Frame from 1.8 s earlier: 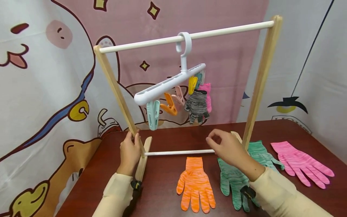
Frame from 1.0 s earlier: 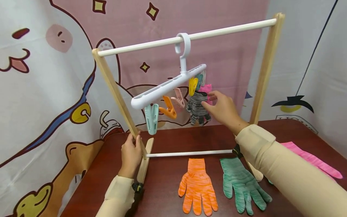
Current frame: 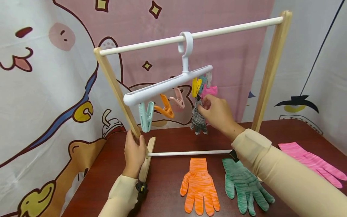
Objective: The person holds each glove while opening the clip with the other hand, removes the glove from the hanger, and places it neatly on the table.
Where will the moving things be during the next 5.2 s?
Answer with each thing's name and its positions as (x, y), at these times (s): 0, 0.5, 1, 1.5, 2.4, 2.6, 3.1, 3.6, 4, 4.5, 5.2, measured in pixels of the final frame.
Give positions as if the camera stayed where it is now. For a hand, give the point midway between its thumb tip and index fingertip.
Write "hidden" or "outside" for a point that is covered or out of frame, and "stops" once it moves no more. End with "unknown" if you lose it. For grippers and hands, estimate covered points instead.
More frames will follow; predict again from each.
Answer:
gray striped glove: (198, 116) (199, 119) (199, 116) (198, 109) (214, 116) (215, 119) (216, 120) (216, 122) stops
white clip hanger: (177, 81) (177, 82) (176, 81) (176, 81) (183, 76) stops
dark teal clip: (202, 83) (202, 83) (202, 83) (202, 83) (221, 89) (223, 89) (224, 91) (224, 93) stops
left hand: (141, 132) (180, 129) (206, 113) (204, 109) (217, 113) (219, 110) (219, 106) (219, 106) (218, 107) (218, 107) (219, 111)
right hand: (204, 106) (202, 106) (203, 107) (206, 104) (224, 83) (226, 84) (229, 87) stops

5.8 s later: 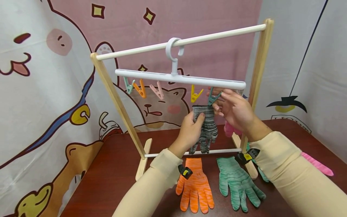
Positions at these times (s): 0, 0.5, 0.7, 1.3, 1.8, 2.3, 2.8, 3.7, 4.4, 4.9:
gray striped glove: (205, 127) (201, 131) (198, 132) (189, 140) (181, 149) (178, 151) (179, 152) (173, 161) (163, 180) (163, 187)
dark teal clip: (213, 98) (214, 96) (215, 95) (207, 83) stops
left hand: (210, 115) (205, 119) (203, 120) (193, 126) (185, 133) (183, 135) (184, 134) (174, 142) (165, 161) (165, 168)
right hand: (220, 90) (220, 89) (221, 89) (222, 99) (223, 100) (225, 106) (262, 115) (248, 123) stops

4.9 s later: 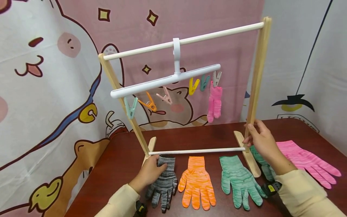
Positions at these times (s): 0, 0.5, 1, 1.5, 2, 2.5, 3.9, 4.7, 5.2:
gray striped glove: (164, 182) (164, 185) (165, 187) (157, 176) stops
pink glove: (215, 102) (215, 102) (215, 102) (215, 102) (215, 102) (215, 102) (209, 92) (229, 101) (241, 112)
white clip hanger: (173, 79) (173, 79) (173, 79) (173, 79) (173, 79) (173, 79) (173, 79) (176, 75) (185, 72)
left hand: (168, 166) (170, 167) (171, 165) (181, 149) (195, 125) (200, 114) (208, 98) (229, 105) (244, 110)

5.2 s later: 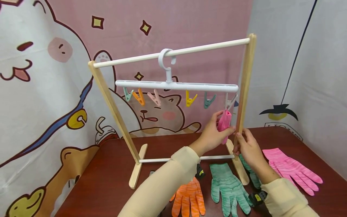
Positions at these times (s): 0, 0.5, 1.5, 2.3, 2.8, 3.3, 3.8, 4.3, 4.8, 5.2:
pink glove: (224, 125) (221, 129) (221, 150) (217, 152) (218, 153) (217, 159) (218, 162) (218, 164) stops
white clip: (230, 103) (230, 103) (230, 103) (230, 103) (230, 103) (204, 126) (206, 130) (208, 130) (213, 130) (215, 127)
left hand: (233, 119) (229, 125) (225, 142) (224, 145) (224, 145) (225, 146) (225, 147) (226, 150) (227, 154) (225, 151)
right hand: (241, 130) (241, 131) (241, 131) (250, 125) (233, 120) (218, 118) (217, 121) (217, 120) (219, 120) (221, 118)

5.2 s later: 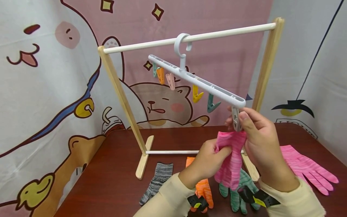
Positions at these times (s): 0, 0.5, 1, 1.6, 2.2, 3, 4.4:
pink glove: (231, 160) (231, 159) (232, 160) (233, 161) (231, 159) (171, 156) (125, 159)
white clip hanger: (188, 77) (191, 77) (196, 77) stops
white clip: (236, 120) (242, 115) (247, 107) (245, 104) stops
left hand: (239, 146) (239, 146) (241, 147) (241, 148) (238, 146) (176, 144) (128, 147)
right hand: (239, 111) (246, 108) (252, 113) (268, 110) (255, 118) stops

